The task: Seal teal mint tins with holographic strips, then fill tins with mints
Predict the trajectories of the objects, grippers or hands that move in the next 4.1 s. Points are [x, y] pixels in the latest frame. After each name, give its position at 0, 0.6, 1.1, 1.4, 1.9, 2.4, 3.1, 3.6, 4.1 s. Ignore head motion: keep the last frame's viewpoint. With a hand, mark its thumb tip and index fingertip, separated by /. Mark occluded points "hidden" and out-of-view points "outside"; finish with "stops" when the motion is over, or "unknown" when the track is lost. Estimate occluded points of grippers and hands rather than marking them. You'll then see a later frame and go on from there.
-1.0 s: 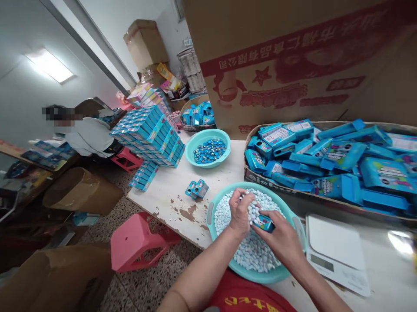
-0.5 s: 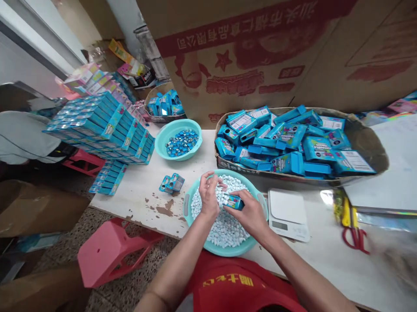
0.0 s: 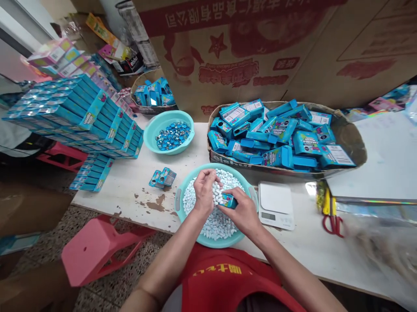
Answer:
teal mint tin: [227, 201] [226, 205] [226, 204] [245, 207] [287, 195] stops
teal mint tin: [218, 142] [218, 142] [218, 142] [218, 142] [218, 142] [221, 142] [248, 207] [243, 231] [232, 212]
left hand: [215, 172]/[214, 175] [219, 177]/[219, 180] [216, 177]/[219, 179] [214, 183]/[215, 180] [224, 141]/[214, 131] [218, 138]/[217, 134] [213, 182]/[211, 176] [226, 192]/[221, 191] [220, 185]/[219, 188]
right hand: [220, 204]/[223, 195] [222, 206]/[223, 197] [223, 208]/[225, 200] [245, 213]/[248, 200] [285, 198]/[297, 190] [291, 215]/[299, 207] [245, 218]/[244, 194] [245, 223]/[243, 216] [226, 214]/[229, 206]

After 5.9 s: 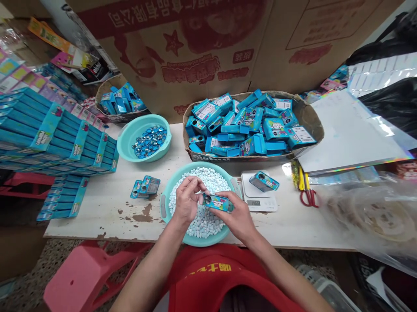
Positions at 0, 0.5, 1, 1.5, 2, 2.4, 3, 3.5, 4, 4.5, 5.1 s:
teal mint tin: [217, 203] [227, 208] [221, 201] [209, 204] [211, 202] [211, 200] [210, 203] [215, 203] [273, 228] [264, 225] [266, 227]
left hand: [198, 179]/[200, 182] [218, 183]/[215, 177] unknown
right hand: [212, 206]/[215, 196] [224, 213]/[228, 200] [216, 204]/[220, 195] [204, 207]/[205, 198] [207, 204]/[208, 196] [208, 204]/[209, 196] [204, 206]/[205, 197] [212, 209]/[215, 197] [271, 230]/[275, 223] [271, 221]/[277, 213] [263, 187]/[272, 176]

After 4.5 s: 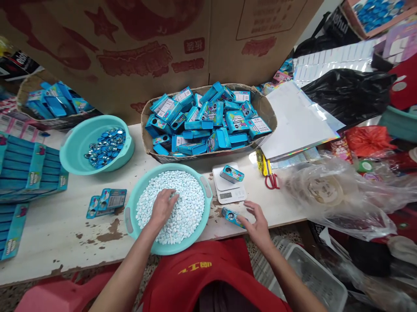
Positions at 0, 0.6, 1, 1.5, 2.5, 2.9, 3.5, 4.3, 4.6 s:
teal mint tin: [232, 174] [226, 179] [187, 205] [209, 194] [230, 176] [230, 176] [230, 176] [171, 180] [78, 258]
teal mint tin: [233, 218] [235, 219] [235, 219] [235, 219] [235, 219] [235, 219] [235, 219] [240, 202] [233, 181]
left hand: [177, 195]/[178, 195] [154, 187]/[157, 196] [155, 181]/[162, 196] [165, 184]/[167, 190] [176, 198]/[177, 196] [170, 198]/[171, 198] [189, 185]/[191, 186] [176, 185]/[167, 175] [83, 249]/[70, 259]
right hand: [238, 214]/[243, 204] [224, 184]/[232, 172] [181, 211]/[183, 199] [207, 199]/[212, 188] [252, 202]/[253, 200] [248, 201]/[249, 199] [252, 204]/[252, 202] [239, 206]/[242, 199] [230, 184]/[236, 176]

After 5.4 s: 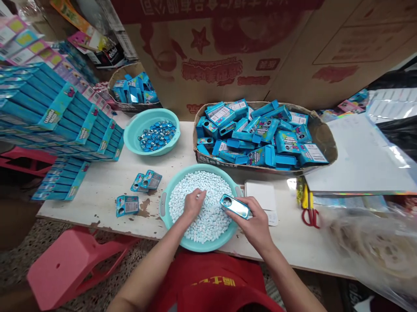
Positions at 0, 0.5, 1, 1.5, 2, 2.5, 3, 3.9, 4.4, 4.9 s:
teal mint tin: [235, 206] [215, 208] [263, 197] [270, 193] stops
teal mint tin: hidden hidden hidden [236, 153] [239, 205] [241, 227] [218, 213] [216, 201] [220, 202] [224, 209]
left hand: [206, 191]/[203, 199] [201, 176]/[201, 190] [222, 162]/[219, 158] [237, 150]/[225, 139] [222, 209]/[223, 197] [215, 191]/[209, 190] [206, 186]/[206, 189] [211, 176]/[208, 182] [215, 177]/[213, 183] [211, 175]/[214, 187]
right hand: [228, 210]/[234, 201] [209, 212]/[213, 202] [260, 199]/[265, 191] [269, 194]/[281, 185] [238, 203]/[238, 186] [235, 226]/[238, 215] [214, 215]/[216, 206] [207, 209]/[213, 195] [210, 209]/[215, 194] [218, 213]/[221, 200]

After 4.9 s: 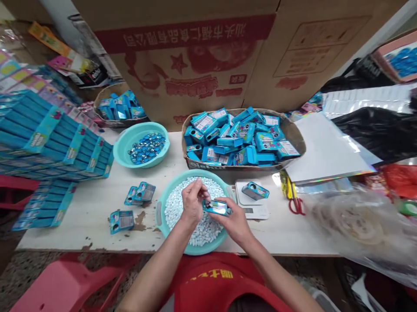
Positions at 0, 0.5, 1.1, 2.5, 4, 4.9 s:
teal mint tin: [217, 208] [221, 204] [210, 207] [208, 205] [229, 205] [216, 217]
left hand: [201, 178]/[205, 189] [208, 195]/[204, 190] [195, 188]/[195, 194] [198, 182]/[199, 193] [222, 198]/[221, 192] [196, 198]/[197, 199]
right hand: [211, 213]/[214, 201] [220, 210]/[225, 199] [207, 211]/[208, 202] [205, 211]/[205, 201] [232, 213]/[235, 205] [215, 229]/[219, 216]

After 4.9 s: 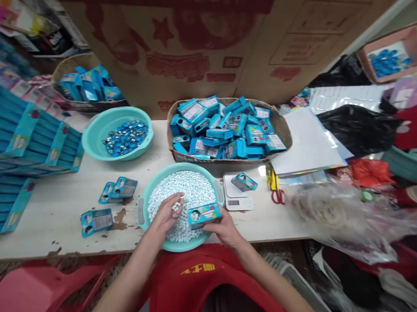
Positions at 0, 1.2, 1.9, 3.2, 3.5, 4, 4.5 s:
teal mint tin: [205, 215] [200, 201] [147, 172] stops
left hand: [183, 195]/[184, 195] [190, 203]/[195, 185] [147, 171]/[144, 164] [186, 189]/[185, 191] [191, 190]/[190, 192] [193, 190]/[193, 191] [200, 199]/[196, 183]
right hand: [204, 228]/[207, 212] [198, 210]/[202, 200] [245, 185]/[253, 180] [243, 190]/[249, 183] [265, 195]/[264, 191] [262, 199]/[263, 197] [231, 186]/[237, 178]

